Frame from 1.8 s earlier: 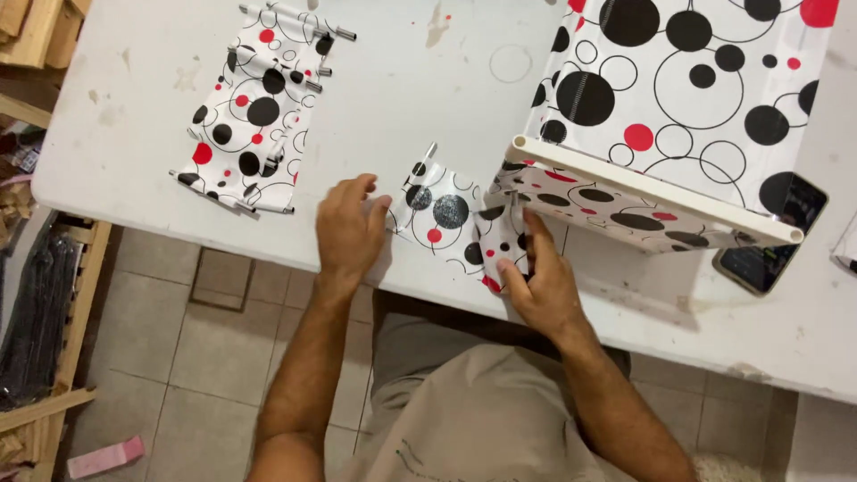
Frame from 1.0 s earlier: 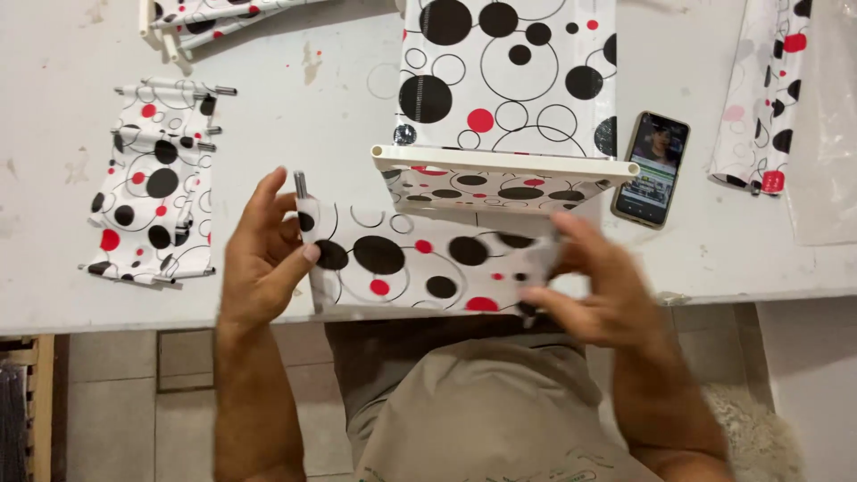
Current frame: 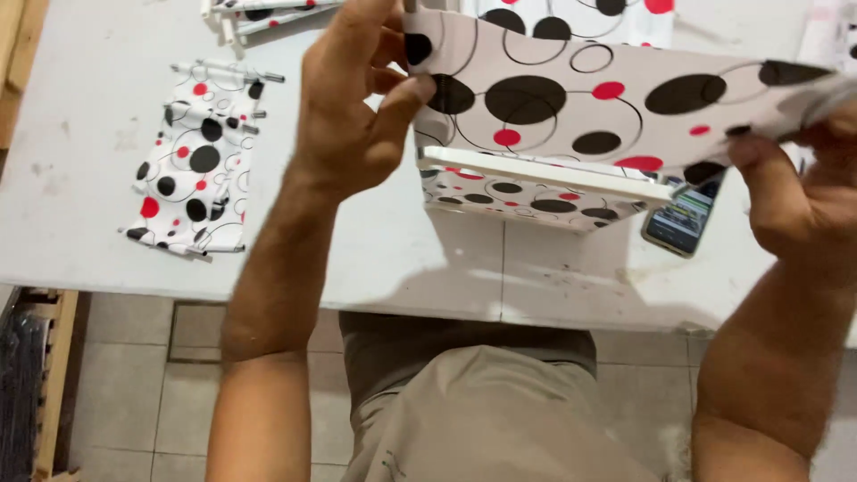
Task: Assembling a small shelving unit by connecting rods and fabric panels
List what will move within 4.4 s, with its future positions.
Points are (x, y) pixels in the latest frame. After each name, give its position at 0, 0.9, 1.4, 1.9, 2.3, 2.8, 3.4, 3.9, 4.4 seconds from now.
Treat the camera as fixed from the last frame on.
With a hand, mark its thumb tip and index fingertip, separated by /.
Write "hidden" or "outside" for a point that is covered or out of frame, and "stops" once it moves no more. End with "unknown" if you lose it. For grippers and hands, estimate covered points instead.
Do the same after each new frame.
dotted fabric side panel with rods: (576, 107) (572, 128) (550, 132) (547, 145) (526, 146) (551, 144) (552, 145) (544, 138) (537, 137)
left hand: (424, 79)/outside (398, 70)/(391, 19) (384, 27)/(375, 14) (382, 56)/(399, 81) (388, 68)/(403, 87) (391, 30)/(406, 73) (389, 38)/(399, 35) (394, 71)/(386, 19) (410, 101)/(395, 41)
right hand: (737, 136)/(783, 106) (796, 137)/(802, 112) outside/(855, 64) outside/(826, 130) (847, 74)/(795, 130) outside/(812, 131) (842, 127)/(798, 164) (786, 142)/outside (706, 167)/outside

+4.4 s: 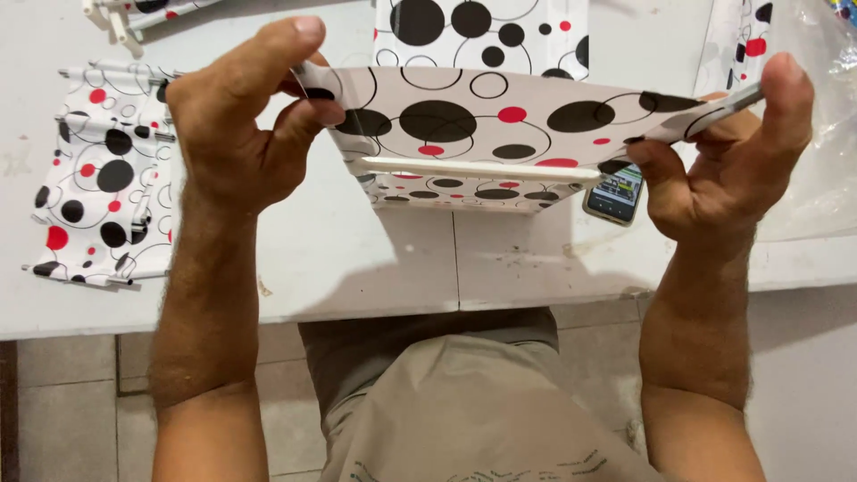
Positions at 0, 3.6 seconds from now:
dotted fabric side panel with rods: (475, 123) (500, 130)
left hand: (330, 101)/(302, 35) outside

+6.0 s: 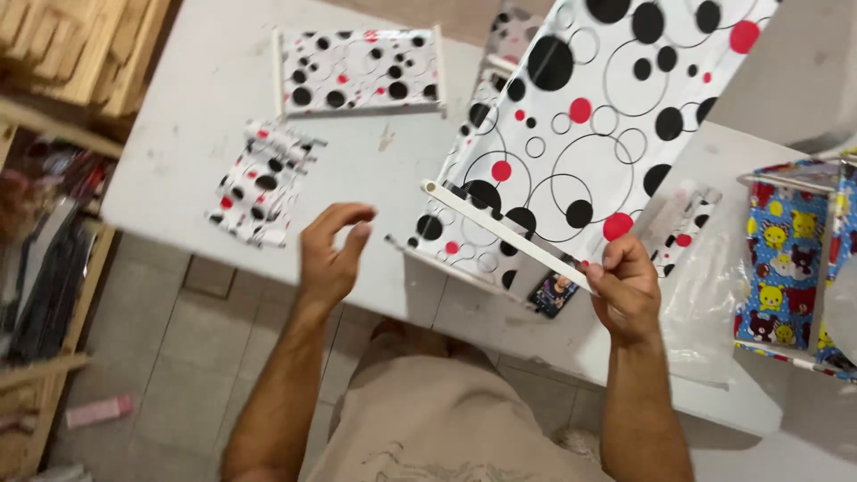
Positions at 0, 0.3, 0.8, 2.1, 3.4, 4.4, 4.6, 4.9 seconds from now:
dotted fabric side panel with rods: (469, 254) (469, 254) (460, 277) (477, 281) (479, 289) (438, 273) (399, 262) (403, 261)
dotted fabric shelf with white end bars: (603, 120) (509, 148) (506, 157) (507, 158) (502, 168) (472, 177) (451, 172) (436, 185)
partly assembled dotted shelving unit: (485, 107) (485, 107) (485, 107) (485, 107) (485, 107) (426, 280) (409, 275) (516, 217)
left hand: (366, 220)/(374, 208) (362, 224)/(398, 215) (391, 223)/(411, 225) (395, 236)/(417, 241) (392, 254)/(406, 252) (358, 218)/(373, 220) (317, 200)/(337, 196) (335, 269)/(325, 253)
right hand: (585, 267)/(609, 266) (536, 277)/(558, 274) (541, 275)/(562, 272) (551, 285)/(572, 280) (546, 287)/(566, 281) (567, 307)/(555, 258) (495, 327)/(495, 272) (451, 333)/(457, 277)

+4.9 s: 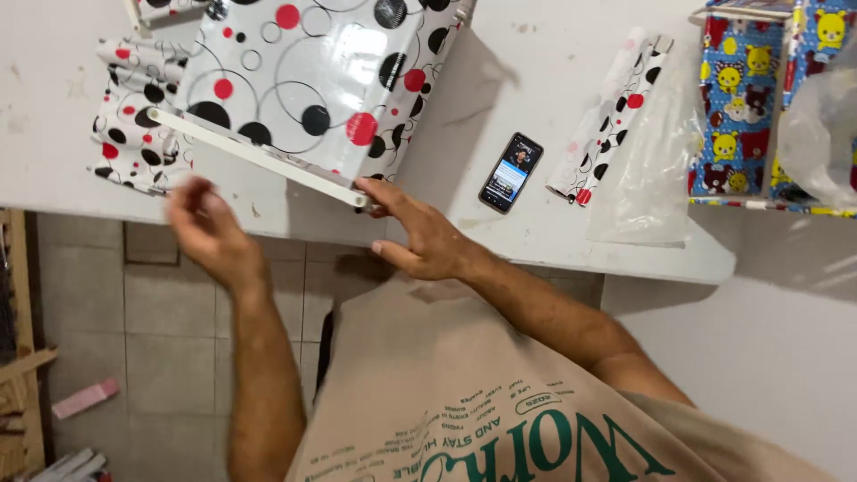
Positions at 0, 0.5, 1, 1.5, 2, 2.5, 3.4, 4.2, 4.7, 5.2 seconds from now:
dotted fabric shelf with white end bars: (308, 60) (332, 95) (353, 60) (355, 68) (353, 68) (341, 69) (329, 91) (366, 81) (359, 90) (366, 94)
partly assembled dotted shelving unit: (418, 87) (418, 120) (426, 66) (426, 66) (426, 66) (426, 66) (396, 158) (320, 187) (324, 193) (324, 193)
left hand: (213, 196)/(199, 179) (375, 227)/(349, 204) (375, 203)/(377, 195) (365, 217)/(378, 223) (367, 220)/(379, 224) (373, 208)/(378, 213) (309, 273)/(316, 258) (464, 215)/(452, 190) (478, 201)/(478, 196) (477, 200)/(478, 199)
right hand: (374, 245)/(365, 179) (412, 200)/(400, 187) (366, 165)/(378, 176) (357, 174)/(375, 180) (358, 174)/(376, 178) (356, 167)/(365, 166) outside (480, 156)/(482, 145) stops

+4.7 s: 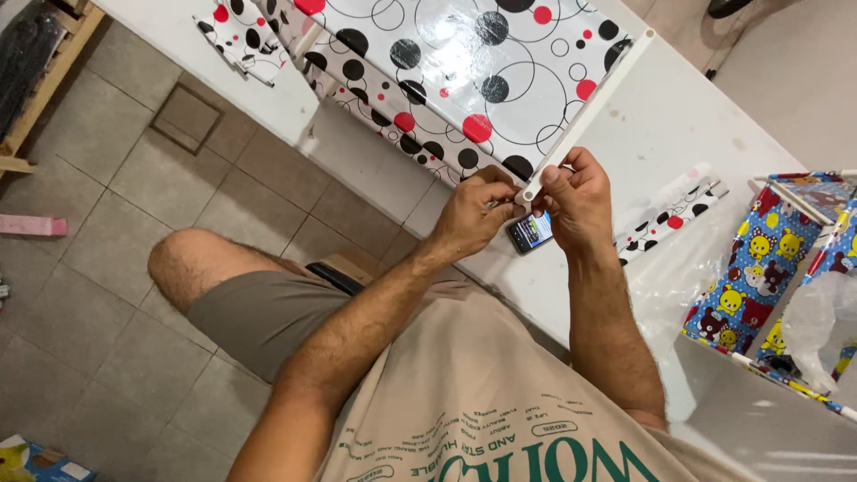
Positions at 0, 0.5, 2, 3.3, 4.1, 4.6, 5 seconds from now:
dotted fabric shelf with white end bars: (475, 60) (480, 66) (548, 32) (514, 45) stops
partly assembled dotted shelving unit: (395, 127) (395, 127) (452, 130) (424, 124) (423, 126) (442, 142) (444, 128)
left hand: (519, 209)/(521, 204) (521, 205)/(521, 205) (444, 128)/(438, 113) (518, 172)/(520, 172) (515, 170)/(517, 172) (376, 4)/outside (382, 13)/outside
right hand: (547, 169)/(551, 165) (544, 172)/(549, 166) (546, 148)/(557, 135) (530, 150)/(537, 120) (530, 141)/(539, 107) (531, 144)/(512, 138) (528, 146)/(504, 154)

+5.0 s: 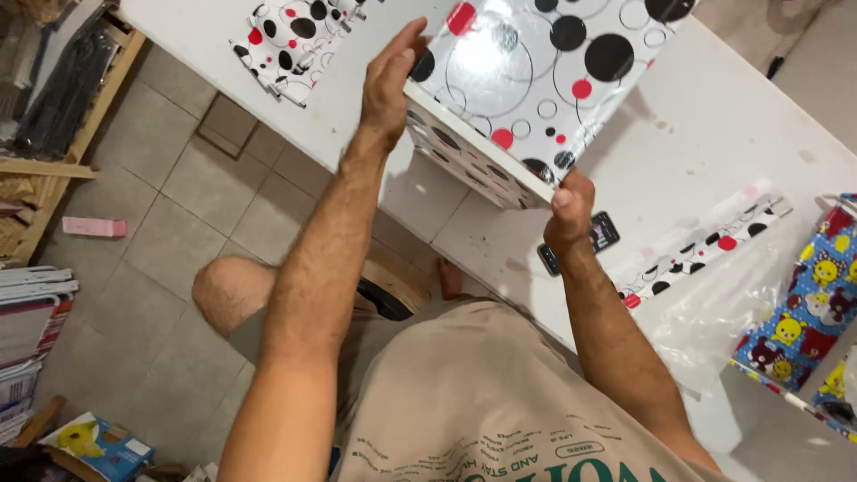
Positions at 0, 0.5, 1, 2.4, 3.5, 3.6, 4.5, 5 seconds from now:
dotted fabric shelf with white end bars: (542, 74) (558, 44) (541, 53) outside (531, 38) (529, 57) stops
partly assembled dotted shelving unit: (469, 163) (473, 164) (568, 151) (432, 147) (439, 161) stops
dotted fabric side panel with rods: (279, 60) (279, 60) (279, 60) (279, 60) (279, 60) (279, 60) outside outside
left hand: (405, 53)/(421, 19) (402, 50)/(427, 45) (452, 166)/(419, 141) (415, 24)/(427, 8) (325, 74)/(361, 45) (311, 107)/(320, 100) outside outside
right hand: (557, 190)/(533, 189) (553, 185)/(533, 145) (654, 104)/(681, 79) (452, 203)/(448, 210) (522, 215)/(525, 195) (530, 257)/(520, 232) (382, 239)/(395, 229) (244, 180)/(267, 100)

